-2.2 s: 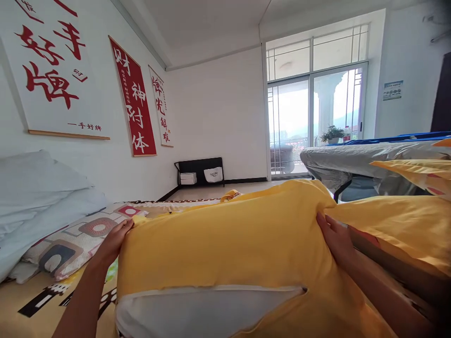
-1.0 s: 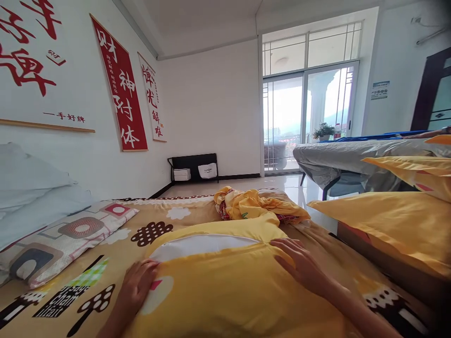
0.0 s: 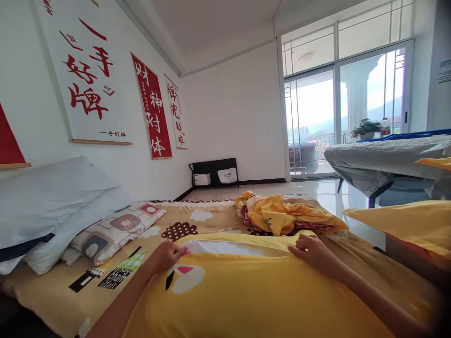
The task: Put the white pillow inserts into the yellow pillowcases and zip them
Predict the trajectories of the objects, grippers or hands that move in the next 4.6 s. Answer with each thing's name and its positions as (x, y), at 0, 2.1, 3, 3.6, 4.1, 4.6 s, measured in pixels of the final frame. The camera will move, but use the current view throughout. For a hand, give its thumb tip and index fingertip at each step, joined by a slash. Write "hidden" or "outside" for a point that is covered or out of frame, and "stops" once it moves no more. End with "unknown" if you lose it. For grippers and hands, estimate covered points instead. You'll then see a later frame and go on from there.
pillow in yellow pillowcase: (243, 286) (263, 317) (246, 278) (246, 307) (238, 294) (237, 243)
left hand: (186, 247)/(169, 257) outside (187, 225)/(180, 237) (187, 250)/(179, 262) (180, 246)/(183, 248) (177, 200)/(178, 203)

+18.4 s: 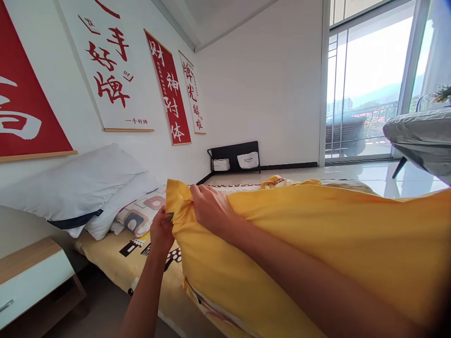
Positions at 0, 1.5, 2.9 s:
pillow in yellow pillowcase: (303, 261) (334, 257) (276, 256)
left hand: (170, 211)/(171, 204) (197, 181)/(196, 182) (203, 212)/(193, 220)
right hand: (198, 202)/(194, 199) (245, 298)/(234, 264) (320, 206)/(331, 222)

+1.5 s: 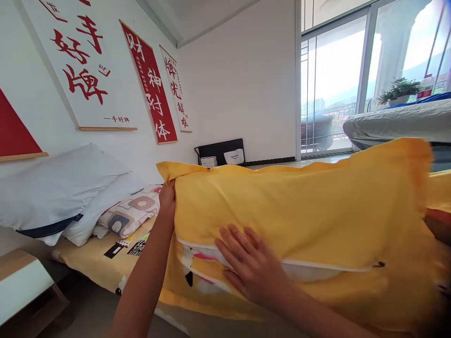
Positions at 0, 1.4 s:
pillow in yellow pillowcase: (296, 235) (254, 241)
left hand: (179, 179)/(179, 180) (186, 207)/(177, 216)
right hand: (220, 274)/(211, 247) (283, 194)/(292, 207)

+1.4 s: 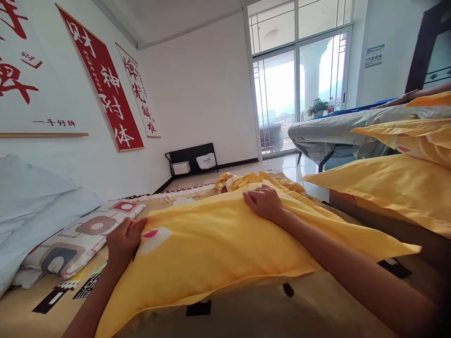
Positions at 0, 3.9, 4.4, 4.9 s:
pillow in yellow pillowcase: (225, 244) (228, 257) (230, 255) (231, 260)

